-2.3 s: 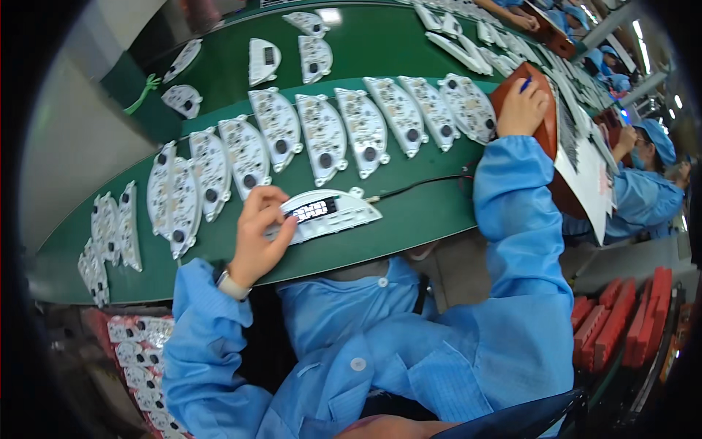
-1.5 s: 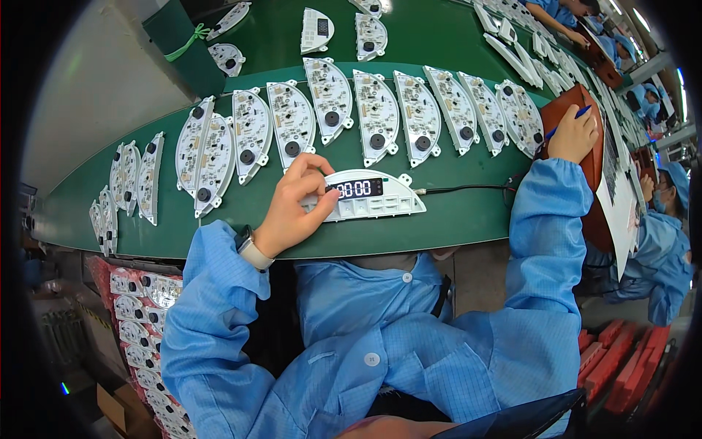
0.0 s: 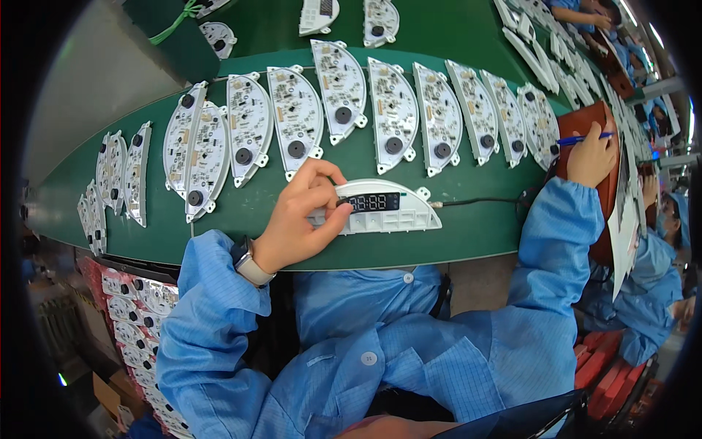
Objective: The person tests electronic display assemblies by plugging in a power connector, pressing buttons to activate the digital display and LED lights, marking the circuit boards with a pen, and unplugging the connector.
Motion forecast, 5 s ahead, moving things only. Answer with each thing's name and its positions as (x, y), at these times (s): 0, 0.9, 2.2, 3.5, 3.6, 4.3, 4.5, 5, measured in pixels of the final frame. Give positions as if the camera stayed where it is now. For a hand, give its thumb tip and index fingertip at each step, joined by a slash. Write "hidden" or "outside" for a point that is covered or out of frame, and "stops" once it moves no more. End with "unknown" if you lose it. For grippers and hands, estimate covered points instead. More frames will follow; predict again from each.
white semicircular display assembly: (378, 209) (366, 204) stops
blue marker pen: (582, 138) (420, 207) (427, 208) stops
left hand: (345, 210)/(325, 216) (344, 211)/(326, 216) (337, 212)/(324, 217) (338, 215)/(324, 222) (339, 215)/(323, 221) (332, 212)/(318, 217) (341, 221)/(327, 202) (346, 228)/(334, 196)
right hand: (585, 132)/(594, 125) (401, 227)/(388, 173) (409, 229)/(389, 178) (414, 229)/(388, 185) (413, 229)/(388, 184) stops

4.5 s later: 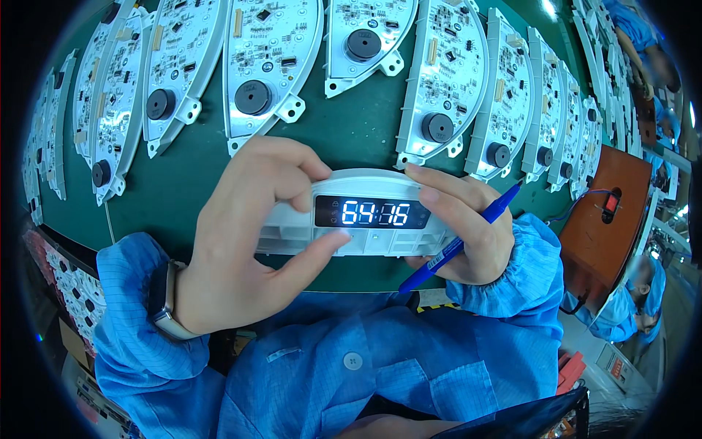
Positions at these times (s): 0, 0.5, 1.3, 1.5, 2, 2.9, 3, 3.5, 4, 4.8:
white semicircular display assembly: (364, 215) (367, 215) (354, 218) (364, 224) (362, 211) (359, 217) (357, 221) (366, 238) (364, 238) (417, 182)
blue marker pen: (460, 238) (461, 237) (455, 242) (477, 246) (471, 217) (474, 229) (473, 228) (484, 247) (484, 244) (520, 239)
left hand: (321, 231)/(304, 208) (326, 240)/(318, 199) (322, 228)/(321, 169) (298, 232)/(330, 171) (286, 213)/(324, 154) (300, 183)/(337, 171) (303, 184)/(337, 177) unknown
right hand: (416, 243)/(417, 185) (414, 242)/(419, 184) (404, 244)/(414, 196) (406, 239)/(443, 192) (408, 249)/(449, 152) (409, 254)/(447, 177) (408, 256)/(440, 181) (415, 258)/(466, 201) (414, 257)/(473, 202) (443, 244)/(539, 173)

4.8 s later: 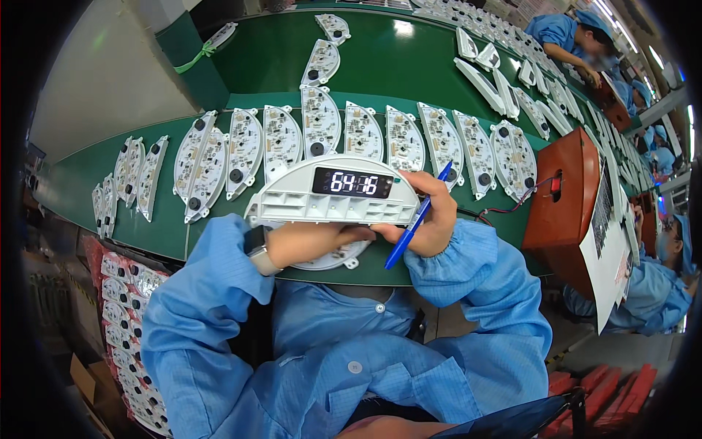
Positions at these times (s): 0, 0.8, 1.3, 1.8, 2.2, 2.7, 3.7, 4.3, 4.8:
white semicircular display assembly: (338, 192) (330, 218) (329, 219) (330, 221) (330, 220) (328, 208) stops
blue marker pen: (419, 215) (404, 223) (404, 223) (405, 225) (405, 225) (399, 212) stops
left hand: (367, 236)/(369, 213) (261, 187)/(309, 202) (272, 194)/(309, 204) (272, 197)/(307, 205) (272, 199)/(306, 205) (279, 192)/(296, 197) (288, 192)/(292, 211) (283, 189)/(291, 205) (284, 190)/(298, 203)
right hand: (371, 231)/(402, 171) (364, 248)/(375, 187) (366, 250)/(378, 186) (369, 252)/(378, 189) (367, 252)/(379, 187) (365, 239)/(373, 181) (362, 240)/(367, 188) (360, 236)/(368, 183) (362, 239)/(372, 180)

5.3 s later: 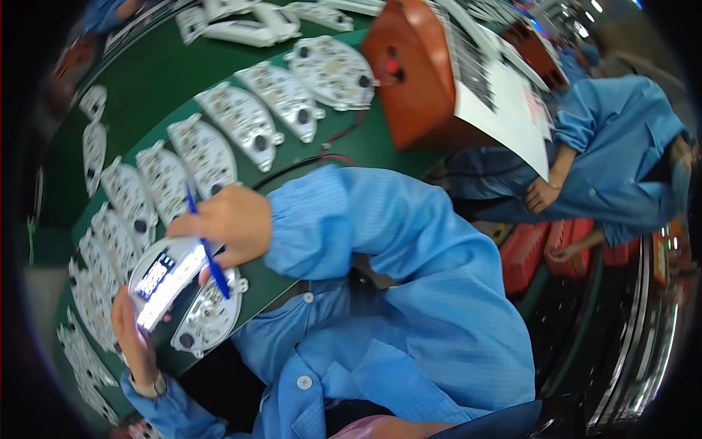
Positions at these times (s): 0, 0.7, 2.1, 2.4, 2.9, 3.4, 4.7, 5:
white semicircular display assembly: (165, 278) (123, 278) (201, 275) (201, 278) (205, 278) (207, 277) (209, 284) (209, 285)
blue marker pen: (207, 244) (176, 248) (227, 223) (227, 231) (235, 231) (232, 220) (257, 216) (257, 217)
power connector with cable: hidden hidden (202, 241) (204, 246) (209, 246) (196, 236) (235, 271) (235, 271)
left hand: (122, 298)/(130, 281) (108, 313)/(104, 301) (192, 320)/(169, 275) (204, 311)/(172, 270) (212, 307)/(179, 261) (213, 309)/(180, 257) stops
right hand: (209, 286)/(175, 231) (181, 288)/(157, 241) (215, 236)/(196, 224) (217, 240)/(201, 232) (225, 249)/(211, 238) (206, 215)/(210, 195) (218, 241)/(230, 236) (219, 239)/(232, 235)

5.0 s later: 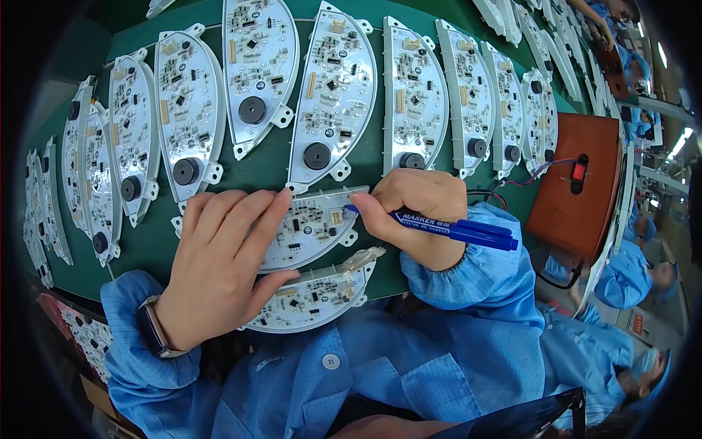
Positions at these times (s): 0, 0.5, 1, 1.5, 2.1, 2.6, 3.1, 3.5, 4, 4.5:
white semicircular display assembly: (283, 228) (281, 222) (196, 50) outside outside stops
white semicircular display assembly: (307, 299) (307, 299) (307, 299) (307, 299) (301, 272) (300, 247) (304, 248) (307, 249) (302, 248) (294, 259)
blue marker pen: (437, 226) (459, 197) (483, 185) (456, 205) (405, 215) (407, 226) (400, 222) (403, 228) (400, 224) (382, 262)
power connector with cable: (362, 259) (362, 259) (362, 259) (362, 259) (374, 234) (380, 235) (376, 231) (372, 231) (370, 235) hidden
left hand: (279, 274)/(283, 195) (273, 271)/(279, 192) (177, 83)/(158, 9) outside (276, 306)/(288, 256) (277, 282)/(293, 230) unknown
right hand: (358, 204)/(383, 214) (396, 184)/(413, 193) (447, 174)/(421, 163) (418, 185)/(392, 190) (389, 221)/(388, 218) (390, 235)/(394, 222) (384, 229)/(386, 218) (381, 235)/(391, 223) (374, 238)/(383, 217) (347, 293)/(337, 227)

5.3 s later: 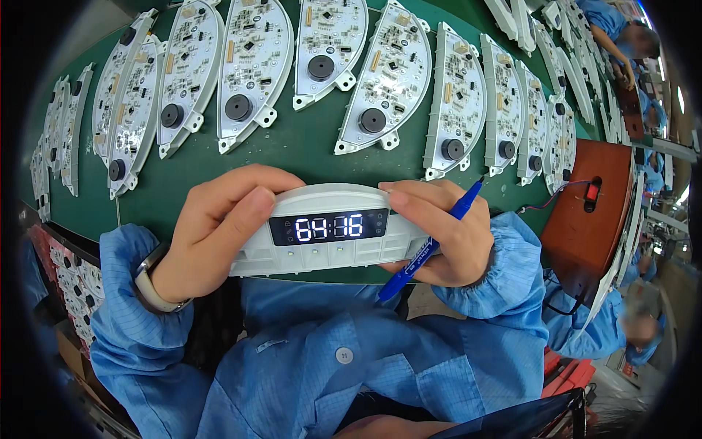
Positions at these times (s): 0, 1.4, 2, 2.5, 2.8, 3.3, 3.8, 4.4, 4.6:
white semicircular display assembly: (327, 230) (328, 216) (327, 217) (326, 216) (326, 215) (327, 220) stops
blue marker pen: (432, 240) (411, 250) (416, 262) (433, 243) (428, 239) (427, 209) (441, 220) stops
left hand: (265, 194)/(300, 191) (311, 234)/(324, 171) (306, 239)/(321, 170) (306, 240)/(320, 174) (306, 242)/(319, 173) (303, 243)/(316, 175) (300, 249)/(316, 178) (305, 254)/(318, 179) (309, 253)/(322, 178)
right hand: (385, 257)/(389, 194) (383, 223)/(395, 222) (373, 231)/(404, 248) (380, 215)/(424, 225) (379, 214)/(416, 227) (380, 207)/(424, 196) (382, 212)/(424, 205) (389, 212)/(432, 210) (388, 211)/(429, 210)

